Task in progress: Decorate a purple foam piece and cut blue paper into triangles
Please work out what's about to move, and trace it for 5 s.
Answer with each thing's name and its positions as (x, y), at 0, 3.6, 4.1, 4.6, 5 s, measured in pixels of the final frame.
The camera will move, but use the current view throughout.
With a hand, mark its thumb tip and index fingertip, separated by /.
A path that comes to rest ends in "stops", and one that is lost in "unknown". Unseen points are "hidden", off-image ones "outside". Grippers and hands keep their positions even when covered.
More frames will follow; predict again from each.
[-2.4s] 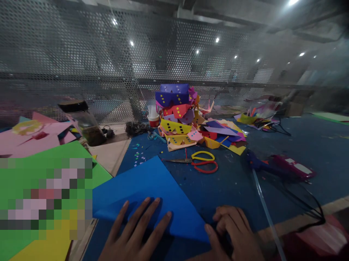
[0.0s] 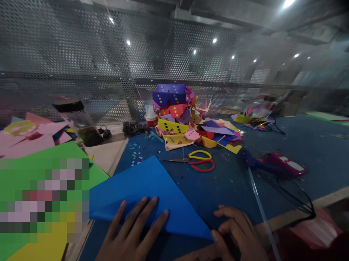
left hand: (158, 245)/(167, 215) (162, 239)/(169, 211) (164, 241)/(170, 210) (171, 258)/(173, 208) (169, 258)/(173, 209)

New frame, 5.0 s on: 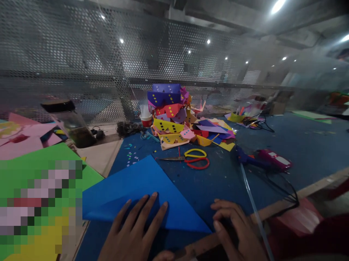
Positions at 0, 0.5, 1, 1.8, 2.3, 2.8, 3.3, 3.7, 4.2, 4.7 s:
left hand: (167, 253)/(170, 206) (168, 252)/(169, 206) (168, 254)/(168, 205) (168, 254)/(169, 206) (167, 254)/(167, 209) (167, 253)/(167, 210) (163, 237)/(167, 211) (162, 236)/(168, 210) (162, 235)/(167, 211) (159, 241)/(159, 221)
right hand: (221, 221)/(218, 221) (213, 225)/(214, 228) (214, 224)/(214, 227) (214, 223)/(215, 228) (213, 223)/(215, 228) (214, 223)/(215, 228) (190, 238)/(179, 232) (177, 234)/(168, 230) (171, 234)/(164, 230) (170, 235)/(166, 231)

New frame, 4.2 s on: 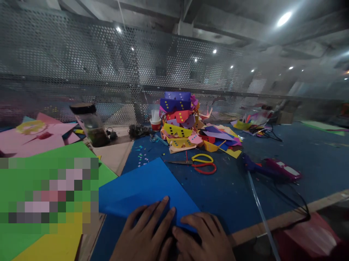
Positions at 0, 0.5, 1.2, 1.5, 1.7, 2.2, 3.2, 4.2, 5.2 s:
left hand: (171, 235)/(176, 212) (168, 240)/(168, 221) (165, 246)/(169, 226) unknown
right hand: (181, 233)/(174, 229) (180, 235)/(176, 231) (174, 241)/(174, 227) (175, 243)/(173, 228) (175, 246)/(173, 229) (174, 252)/(174, 231) (181, 241)/(174, 231) (170, 227)/(165, 231) (172, 227)/(166, 230)

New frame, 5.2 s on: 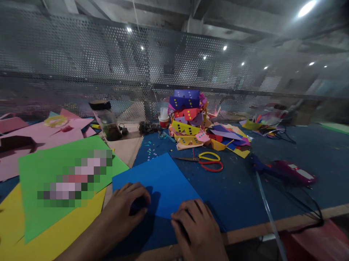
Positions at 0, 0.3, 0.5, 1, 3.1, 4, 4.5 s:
left hand: (143, 208)/(148, 206) (140, 208)/(145, 205) (137, 206)/(142, 203) (133, 206)/(139, 196) (110, 208)/(130, 194) (135, 213)/(142, 210) (147, 237)/(170, 221)
right hand: (179, 217)/(173, 219) (178, 217)/(173, 218) (179, 217)/(173, 220) (179, 216)/(174, 221) (179, 218)/(173, 220) (196, 211)/(190, 211) (185, 212)/(182, 216)

